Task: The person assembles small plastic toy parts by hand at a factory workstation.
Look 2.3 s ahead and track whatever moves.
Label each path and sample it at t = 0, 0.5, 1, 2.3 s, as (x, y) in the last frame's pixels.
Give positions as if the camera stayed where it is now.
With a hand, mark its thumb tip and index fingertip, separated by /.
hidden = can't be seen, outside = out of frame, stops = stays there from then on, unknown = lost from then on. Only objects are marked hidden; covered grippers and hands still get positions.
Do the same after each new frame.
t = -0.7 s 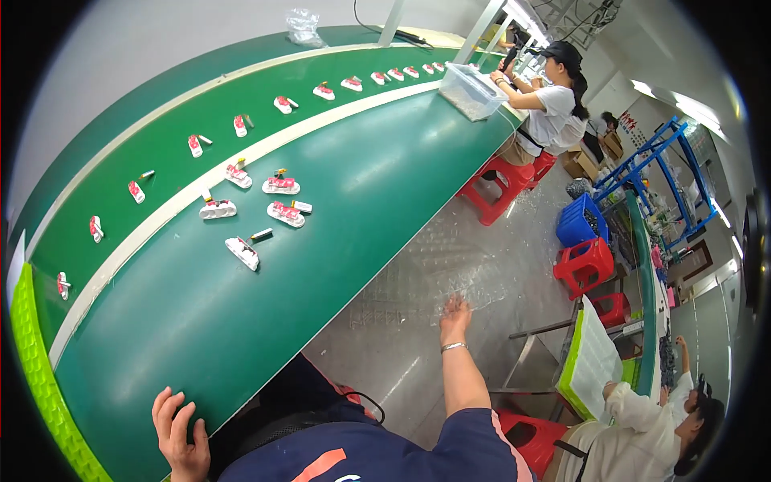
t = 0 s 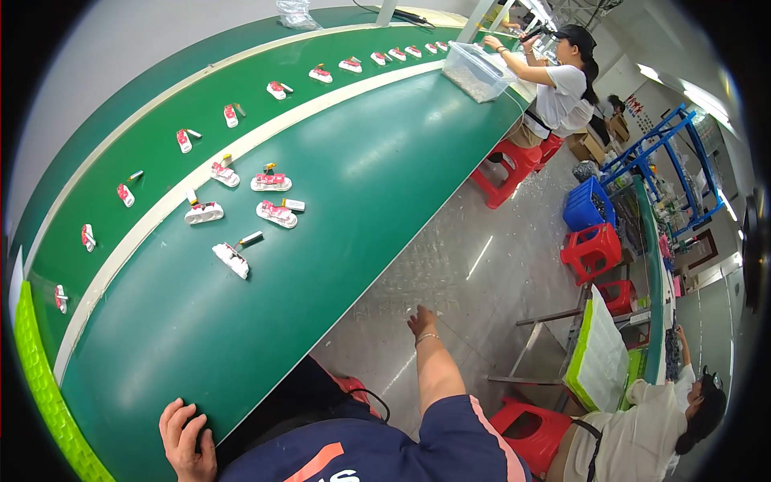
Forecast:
left hand: (203, 434)/(201, 423) (212, 424)/(213, 417) (220, 428)/(218, 419) (157, 453)/(145, 442)
right hand: (420, 302)/(419, 303) (391, 417)/(394, 418) (400, 388)/(397, 387) (383, 301)/(378, 297)

